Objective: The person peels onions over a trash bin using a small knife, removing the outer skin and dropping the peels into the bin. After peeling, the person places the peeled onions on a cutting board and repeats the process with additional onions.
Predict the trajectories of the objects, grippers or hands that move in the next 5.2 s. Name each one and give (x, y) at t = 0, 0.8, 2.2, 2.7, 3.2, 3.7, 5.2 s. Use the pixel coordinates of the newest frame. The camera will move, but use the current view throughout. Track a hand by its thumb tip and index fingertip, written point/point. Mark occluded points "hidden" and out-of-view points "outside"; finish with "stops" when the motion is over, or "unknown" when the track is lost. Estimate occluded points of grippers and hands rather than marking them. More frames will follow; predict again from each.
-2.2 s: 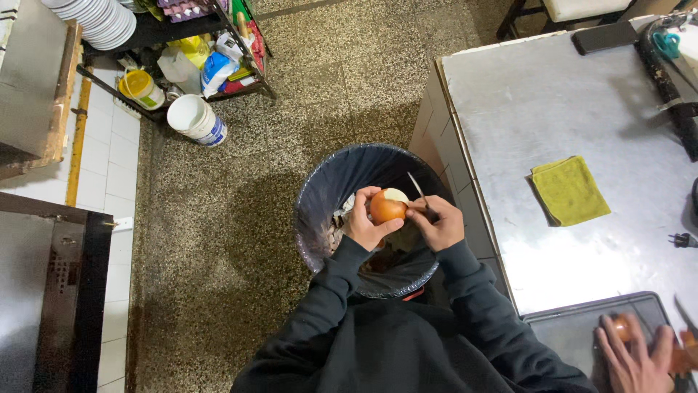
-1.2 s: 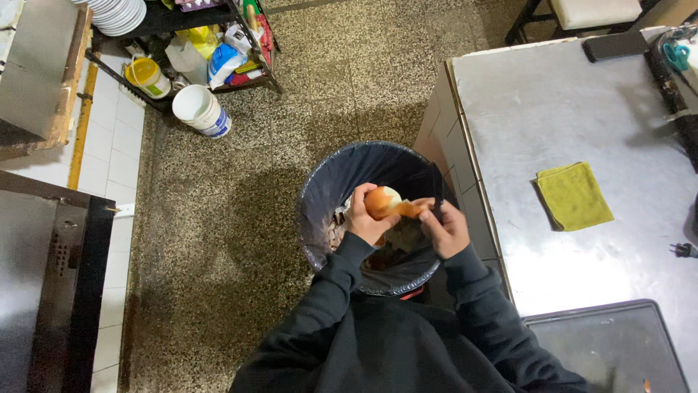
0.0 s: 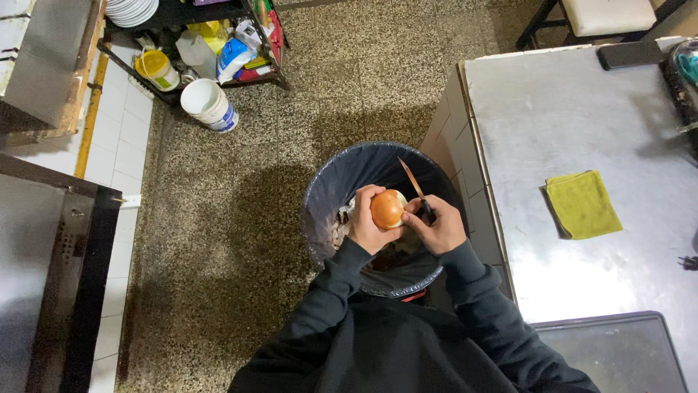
onion: (388, 209) (394, 207) (402, 207) (403, 210) (402, 210) (401, 212) (394, 210)
small black-handled knife: (421, 196) (423, 195) (449, 196) (443, 198) (439, 197) (437, 197) (419, 191)
left hand: (402, 228)/(382, 191) (410, 221)/(389, 189) (403, 221)/(390, 189) (400, 226)/(393, 188) (407, 221)/(397, 187) (399, 221)/(401, 190) (404, 213)/(398, 190)
right hand: (402, 213)/(407, 208) (413, 207)/(414, 211) (427, 212)/(429, 200) (418, 222)/(426, 207) (412, 220)/(419, 197) (410, 232)/(424, 205) (406, 220)/(414, 208)

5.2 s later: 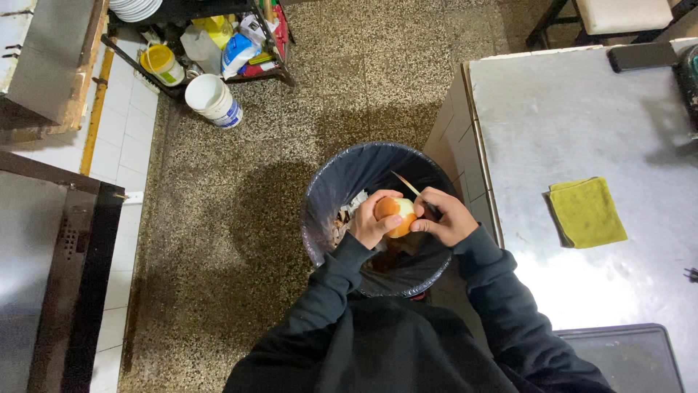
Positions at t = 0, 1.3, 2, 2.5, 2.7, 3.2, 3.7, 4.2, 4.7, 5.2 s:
onion: (395, 215) (397, 208) (398, 214) (374, 196) (376, 199) (396, 204) stops
small black-handled knife: (421, 196) (435, 192) (420, 200) (432, 205) (431, 205) (428, 195) (427, 200) (429, 199) (422, 203) (417, 209)
left hand: (405, 218)/(400, 194) (396, 198)/(397, 194) (399, 198)/(398, 199) (367, 180)/(373, 183) (364, 183)/(377, 184) (390, 196)/(392, 187) (399, 200)/(392, 192) (401, 195)/(399, 192) (406, 196)/(400, 198) (410, 185)/(402, 198)
right hand: (406, 226)/(415, 214) (419, 215)/(420, 200) (413, 209)/(414, 213) (420, 223)/(422, 222) (414, 228)/(428, 211) (405, 218)/(415, 195) (407, 219)/(416, 211) (411, 218)/(418, 205) (408, 220)/(418, 214) (409, 216)/(410, 213)

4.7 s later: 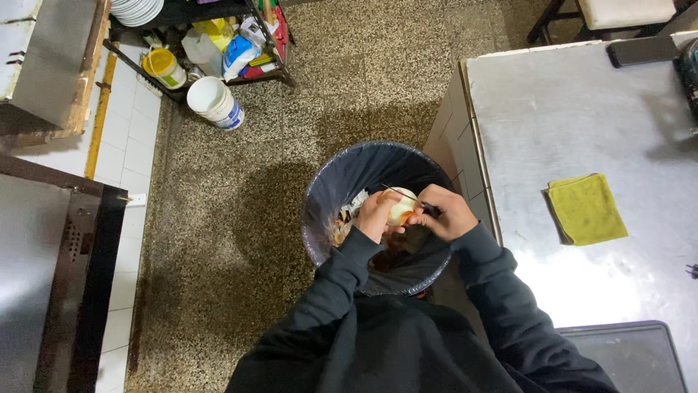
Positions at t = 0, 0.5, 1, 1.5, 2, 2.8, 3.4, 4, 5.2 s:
onion: (400, 206) (400, 204) (398, 203) (396, 210) (398, 203) (401, 214) (401, 215) (392, 200) (388, 198)
small black-handled knife: (419, 202) (415, 208) (428, 209) (417, 200) (420, 211) (439, 187) (433, 196) (414, 203) (436, 199)
left hand: (404, 195)/(399, 197) (407, 185)/(400, 198) (402, 185)/(394, 195) (400, 190)/(392, 201) (394, 183)/(394, 194) (408, 203)/(406, 198) (402, 198)/(402, 197) (393, 182)/(392, 190) (392, 207)/(383, 179)
right hand: (406, 219)/(415, 213) (406, 216)/(408, 213) (406, 223)/(412, 200) (411, 207)/(414, 204) (419, 217)/(419, 219) (430, 200)/(427, 204) (416, 232)/(429, 193) (409, 216)/(412, 221) (426, 206)/(422, 204)

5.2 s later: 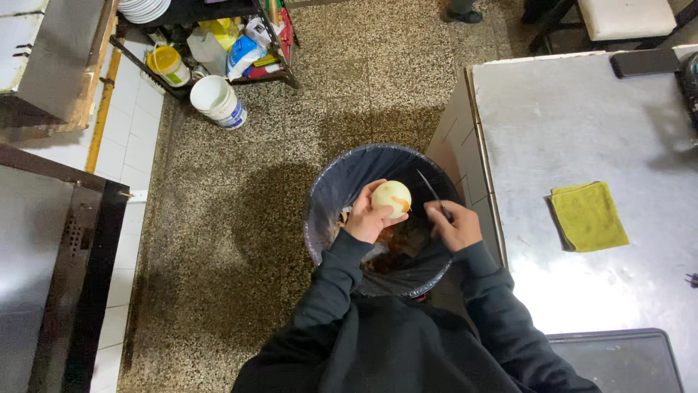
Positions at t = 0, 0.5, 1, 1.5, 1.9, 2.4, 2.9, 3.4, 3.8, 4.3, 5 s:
onion: (390, 200) (398, 206) (388, 198) (381, 194) (391, 201) (401, 208) (403, 208) (405, 213) (408, 210) (403, 211) (402, 200)
small black-handled knife: (438, 202) (436, 191) (445, 189) (426, 196) (445, 185) (427, 190) (437, 190) (420, 197) (434, 193) (421, 209) (450, 191)
left hand: (395, 209)/(385, 181) (416, 228)/(399, 181) (410, 223)/(386, 173) (361, 179)/(391, 185) (376, 184)/(389, 186) (397, 188)/(401, 193) (405, 187)/(403, 197) (411, 193)/(406, 207) (418, 189)/(409, 205) (412, 187)/(412, 209) (399, 180)/(412, 196)
right hand: (428, 209)/(424, 207) (411, 218)/(421, 206) (421, 209)/(430, 198) (413, 214)/(425, 198) (419, 204)/(419, 188) (407, 221)/(419, 201) (410, 219)/(422, 204) (408, 224)/(418, 208) (414, 222)/(422, 197) (417, 207)/(420, 203) (439, 198)/(434, 199)

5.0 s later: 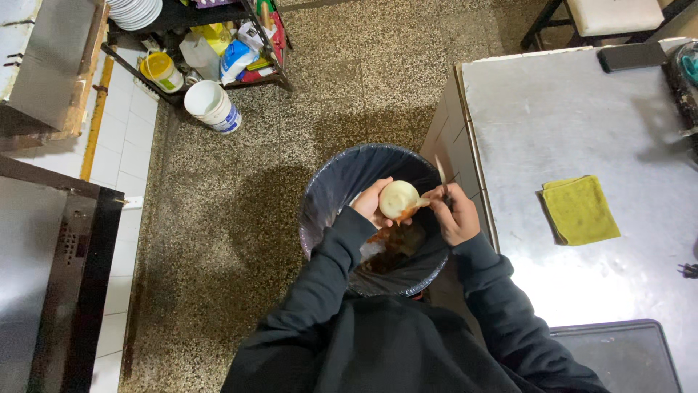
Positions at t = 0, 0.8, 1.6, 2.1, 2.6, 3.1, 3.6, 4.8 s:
onion: (398, 200) (392, 191) (393, 199) (398, 212) (392, 214) (385, 216) (402, 221) outside
small black-handled knife: (445, 189) (450, 195) (419, 192) (438, 192) (444, 194) (435, 203) hidden outside
left hand: (395, 179)/(408, 195) (385, 185)/(388, 181) (387, 199)/(387, 181) (397, 218)/(394, 191) (396, 226)/(389, 188) (400, 237)/(380, 193) (417, 245)/(394, 194) outside
right hand: (435, 197)/(430, 198) (426, 204)/(426, 202) (395, 217)/(406, 180) (425, 199)/(416, 187) (417, 199)/(424, 199) (419, 209)/(431, 219) (426, 232)/(429, 215) outside

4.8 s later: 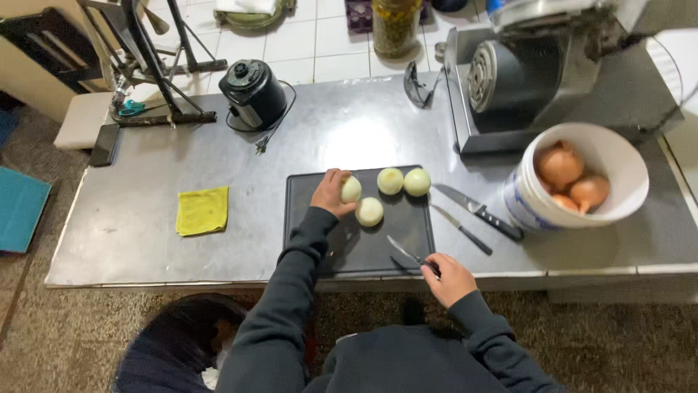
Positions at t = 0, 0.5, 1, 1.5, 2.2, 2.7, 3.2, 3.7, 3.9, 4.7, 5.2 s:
onion: (348, 189) (358, 183) stops
small black-handled knife: (418, 259) (419, 245) (409, 245) (407, 240) (407, 240) (407, 240) (407, 240) (407, 240) (407, 240) (407, 240) (417, 248)
left hand: (355, 206)/(349, 174) (361, 208)/(353, 166) (351, 210)/(349, 209) (339, 242)/(336, 238) (329, 241)/(330, 239) (325, 280)/(326, 274) (245, 363)/(243, 354) outside (246, 377)/(240, 367) (278, 300)/(270, 296) (378, 240)/(383, 208)
right hand: (423, 267)/(426, 264) (422, 256)/(426, 253) (419, 258)/(418, 252) (349, 260)/(343, 244) (358, 256)/(354, 251) (340, 260)/(343, 257) (269, 328)/(263, 327) (252, 344)/(242, 339) (259, 346)/(254, 344) (390, 278)/(385, 274) (431, 257)/(425, 251)

